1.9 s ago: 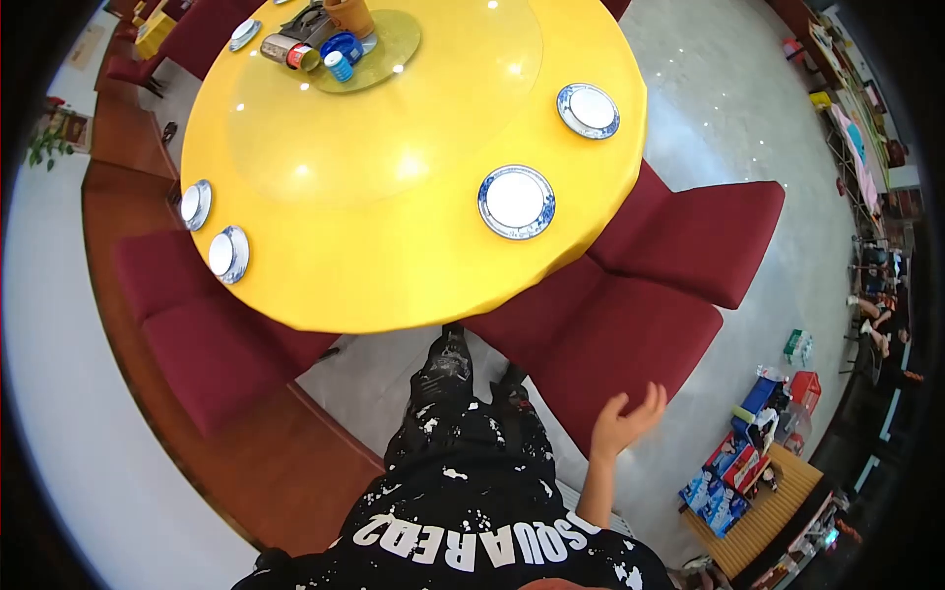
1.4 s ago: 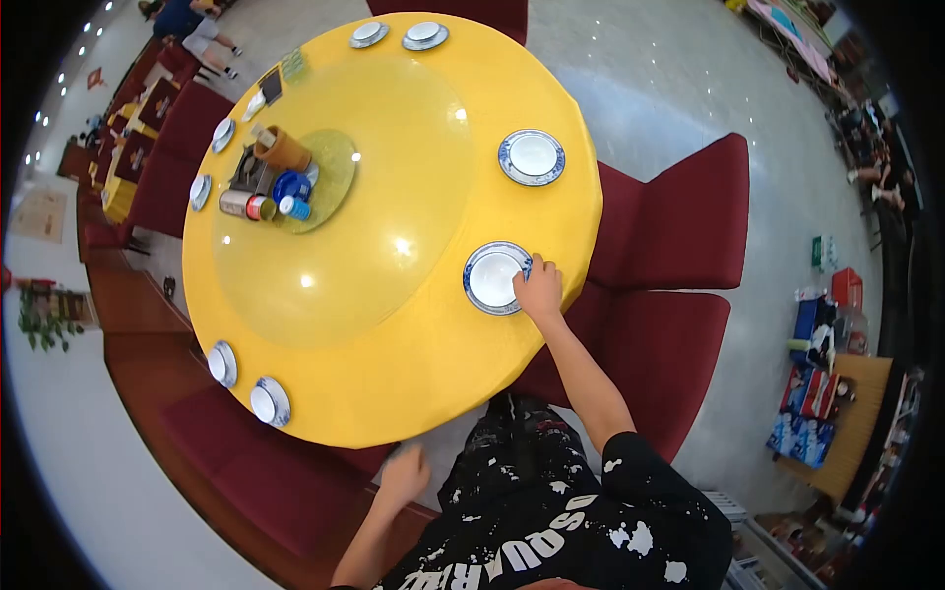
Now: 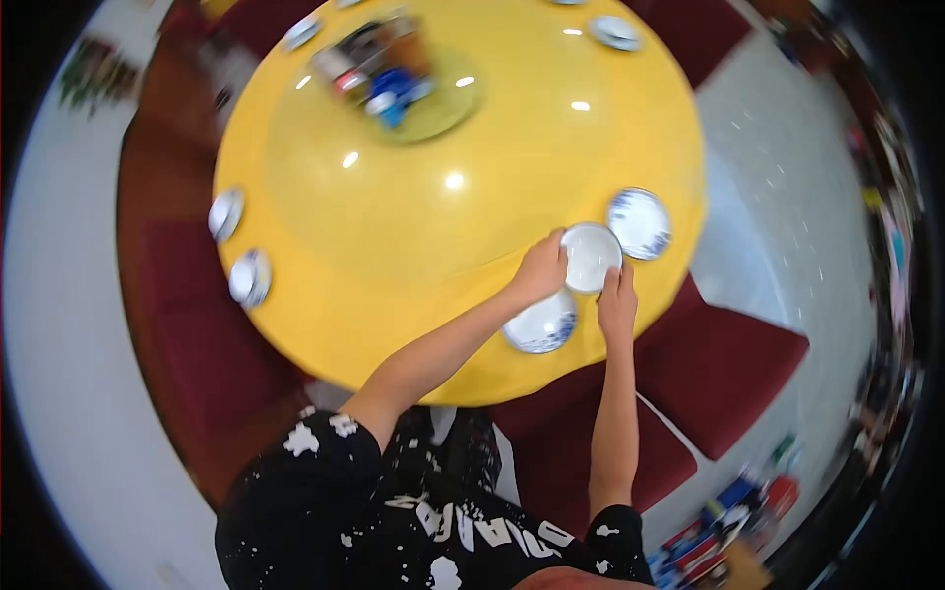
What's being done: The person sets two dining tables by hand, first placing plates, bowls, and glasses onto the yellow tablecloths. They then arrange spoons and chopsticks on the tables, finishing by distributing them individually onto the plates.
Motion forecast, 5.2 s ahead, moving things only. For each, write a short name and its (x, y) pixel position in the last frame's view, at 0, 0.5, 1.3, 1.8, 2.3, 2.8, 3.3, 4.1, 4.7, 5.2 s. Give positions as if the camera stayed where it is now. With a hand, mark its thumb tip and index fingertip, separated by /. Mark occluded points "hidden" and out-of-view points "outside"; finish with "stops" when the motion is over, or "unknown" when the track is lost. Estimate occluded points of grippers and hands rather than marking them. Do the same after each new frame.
white bowl with blue rim: (589, 257) (371, 338) (344, 329) (344, 329) (344, 329) hidden hidden hidden hidden hidden
white bowl with blue rim: (589, 260) (370, 341) (358, 337) (358, 337) (358, 337) hidden hidden hidden hidden hidden
white bowl with blue rim: (244, 277) (244, 277) (228, 264) (222, 216) (217, 239) (353, 347) (367, 346) (189, 439) (141, 370) (118, 245)
white bowl with blue rim: (222, 214) (222, 214) (222, 214) (222, 219) (216, 240) (350, 347) hidden hidden hidden hidden
left hand: (560, 250)/(560, 237) (352, 336)/(355, 325) (210, 278)/(209, 272) (208, 229)/(209, 227) (206, 247)/(212, 240) (325, 332)/(341, 331) (338, 326)/(353, 324) (162, 433)/(172, 421) (122, 358)/(131, 353) (109, 231)/(118, 229)
right hand: (610, 270)/(614, 264) (388, 342)/(401, 331) (227, 260)/(234, 253) (221, 211)/(228, 205) (215, 233)/(226, 231) (359, 353)/(364, 359) (388, 347)/(400, 343) (181, 426)/(185, 418) (139, 359)/(144, 353) (115, 236)/(122, 232)

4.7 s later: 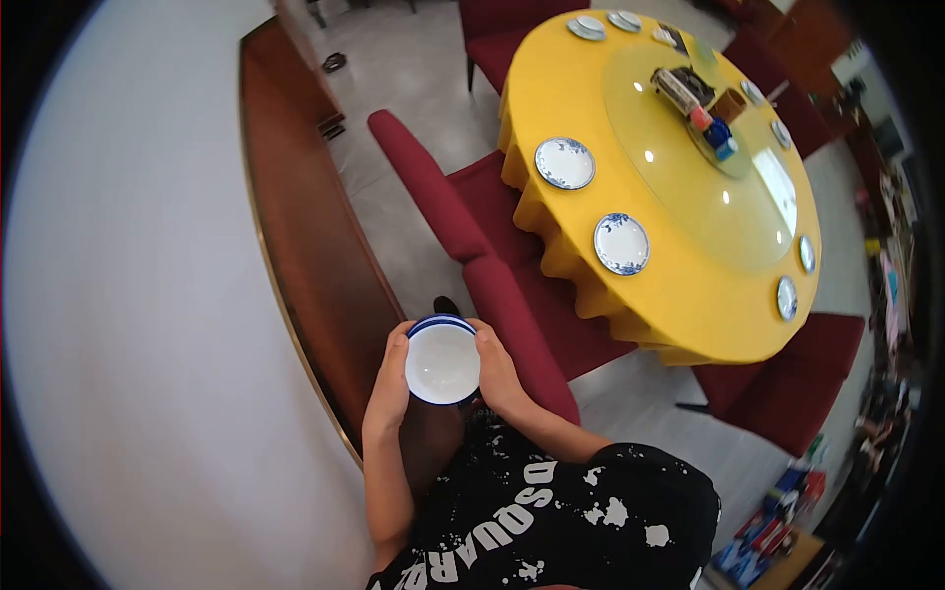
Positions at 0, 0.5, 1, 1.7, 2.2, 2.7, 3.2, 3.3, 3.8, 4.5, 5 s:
white bowl with blue rim: (442, 361) (363, 110) (417, 54) (543, 42) (551, 46) (551, 46) (551, 46) (551, 46) (551, 46) (567, 46) (591, 46)
white bowl with blue rim: (589, 24) (589, 24) (589, 24) (589, 24) (589, 24) (624, 7) (632, 24) (631, 14) (548, 23) (544, 35) (559, 37)
white bowl with blue rim: (628, 18) (628, 18) (628, 18) (628, 18) (628, 18) (628, 18) (630, 21) (629, 12) (547, 22) (543, 35) (558, 36)
left hand: (397, 332)/(418, 321) (346, 80)/(366, 89) (419, 23)/(425, 43) (553, 27)/(547, 42) (572, 8)/(572, 11) outside (625, 17)/(629, 21) (623, 6)/(627, 12) (547, 16)/(553, 22) (541, 25)/(549, 30) (555, 26)/(563, 33)
right hand: (480, 331)/(464, 323) (399, 84)/(396, 92) (439, 53)/(436, 61) (555, 40)/(548, 42) (584, 17)/(589, 26) (628, 10)/(632, 16) (637, 24)/(641, 29) (633, 17)/(638, 22) (547, 22)/(553, 31) (563, 45)/(566, 58) (581, 45)/(578, 56)

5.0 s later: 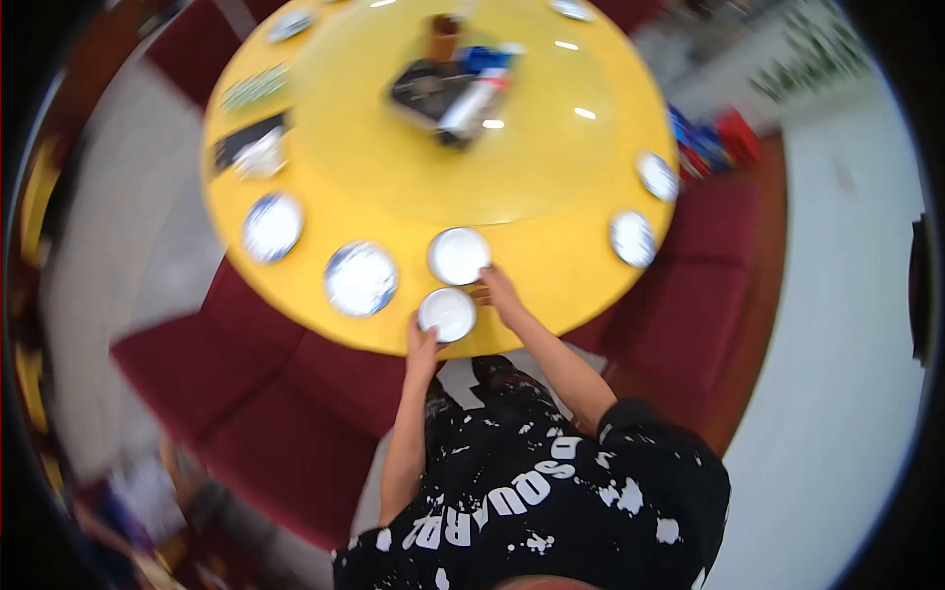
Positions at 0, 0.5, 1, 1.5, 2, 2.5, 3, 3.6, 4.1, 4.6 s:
blue floral plate: (657, 176) (657, 176) (657, 176) (662, 181) (633, 231) (558, 323) (563, 316) hidden hidden hidden
blue floral plate: (632, 237) (636, 238) (658, 196) (659, 179) (631, 230) (557, 321) (559, 313) (357, 277) (355, 277) (271, 227)
blue floral plate: (360, 279) (360, 279) (360, 279) (360, 279) (360, 279) (360, 279) (360, 279) (360, 279) (362, 278) (272, 228)
left hand: (433, 329)/(419, 314) (418, 385)/(416, 378) (472, 424)/(465, 420) (475, 445)/(463, 442) (406, 377)/(404, 371) (544, 327)/(543, 304) (524, 330)/(515, 307) (347, 313)/(333, 311) (340, 310)/(319, 307) (253, 259)/(237, 256)
right hand: (485, 270)/(481, 271) (637, 259)/(622, 261) (662, 214)/(657, 212) (665, 195)/(658, 198) (616, 248)/(616, 248) (554, 347)/(557, 344) (586, 331)/(584, 313) (375, 256)/(376, 242) (369, 256)/(376, 245) (276, 206)/(286, 197)

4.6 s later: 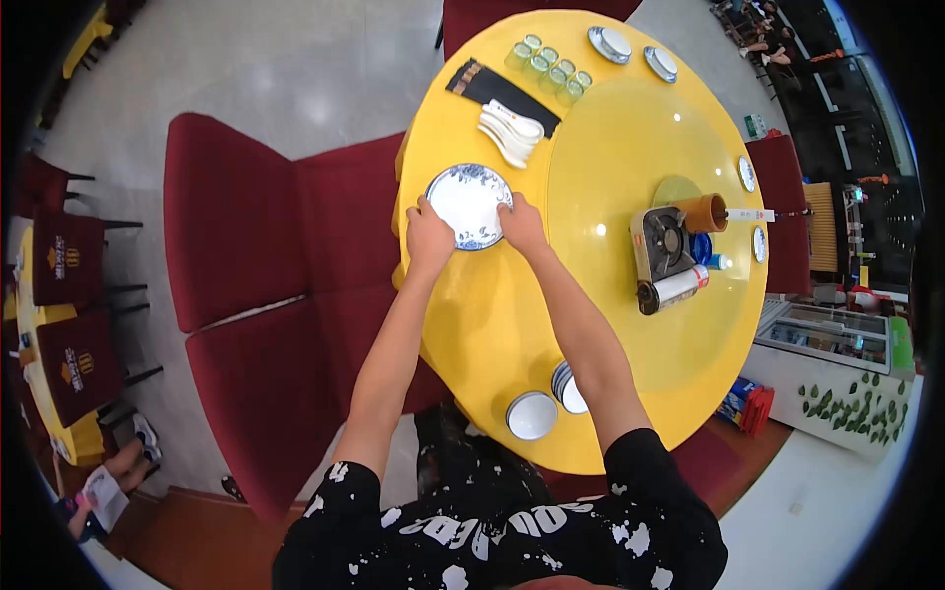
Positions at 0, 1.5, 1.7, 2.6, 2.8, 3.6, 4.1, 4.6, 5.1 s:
blue floral plate: (468, 206) (428, 144) stops
left hand: (438, 225)/(421, 201) (590, 515)/(586, 508) (646, 548)/(649, 529) (710, 507)/(711, 497) (733, 483)/(732, 476) (737, 450)/(733, 451) (789, 308)/(783, 307) (789, 240)/(784, 242) (802, 192)/(797, 193)
right hand: (502, 206)/(512, 205) (646, 587)/(649, 584) (633, 574)/(637, 571) (671, 491)/(665, 490) (696, 469)/(690, 469) (755, 389)/(751, 391) (792, 273)/(789, 273) (797, 236)/(796, 238) (778, 141)/(775, 142)

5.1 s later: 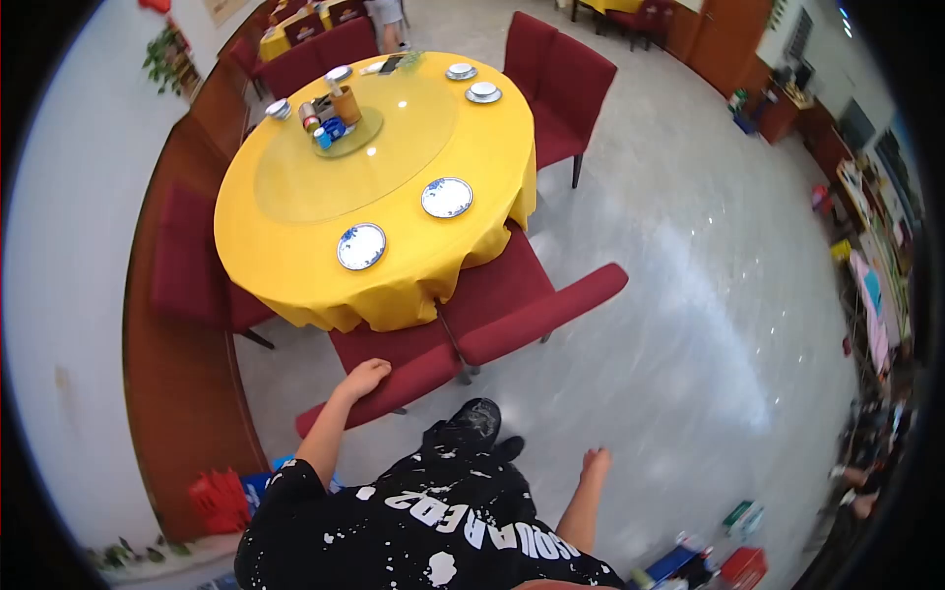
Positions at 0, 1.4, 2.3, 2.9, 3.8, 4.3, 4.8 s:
white bowl with blue rim: (483, 90) (483, 90) (483, 90) (493, 91) (475, 70) (503, 117) (505, 109)
white bowl with blue rim: (461, 68) (461, 68) (461, 68) (461, 68) (476, 73) (505, 116) (506, 104)
blue floral plate: (360, 246) (539, 187) (562, 120) (519, 117) (516, 115) (517, 125) (523, 100)
blue floral plate: (447, 196) (556, 180) (560, 122) hidden hidden hidden hidden
left hand: (387, 367)/(389, 368) (558, 183)/(544, 182) (563, 111)/(554, 112) (527, 110)/(518, 117) (522, 107)/(518, 118) (524, 119)/(517, 125) (526, 99)/(516, 105)
right hand: (603, 446)/(599, 445) (585, 168)/(581, 171) (582, 98)/(578, 104) (507, 74)/(485, 64) (488, 61)/(467, 53) (523, 110)/(488, 106) (522, 74)/(521, 77)

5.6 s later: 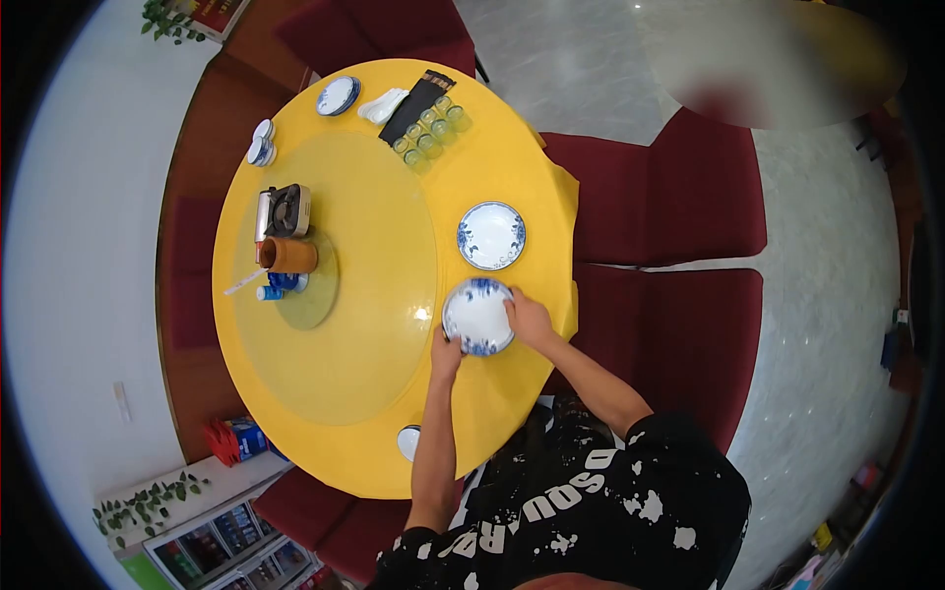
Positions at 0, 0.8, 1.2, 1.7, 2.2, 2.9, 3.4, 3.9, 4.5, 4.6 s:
white bowl with blue rim: (412, 442) (412, 442) (412, 442) (415, 446) (430, 411) (475, 426) (563, 327) (600, 103) outside outside
white bowl with blue rim: (413, 448) (413, 448) (413, 448) (421, 441) (435, 407) (484, 420) (570, 322) (603, 106) outside outside
blue floral plate: (478, 316) (489, 257) (515, 384) (499, 451) (520, 438) (544, 445) (643, 347) (682, 95) outside outside
blue floral plate: (490, 236) (495, 257) hidden hidden hidden hidden hidden hidden hidden hidden
left hand: (457, 334)/(453, 320) (468, 277)/(468, 266) (494, 402)/(494, 385) (414, 452)/(405, 445) (433, 422)/(427, 399) (466, 432)/(476, 404) (546, 342)/(551, 312) (599, 113)/(584, 104) outside outside
right hand: (507, 300)/(513, 288) (508, 235)/(516, 236) (533, 363)/(530, 353) (514, 454)/(501, 438) (541, 443)/(528, 425) (559, 454)/(551, 431) (654, 359)/(644, 335) (701, 91)/(681, 86) outside outside

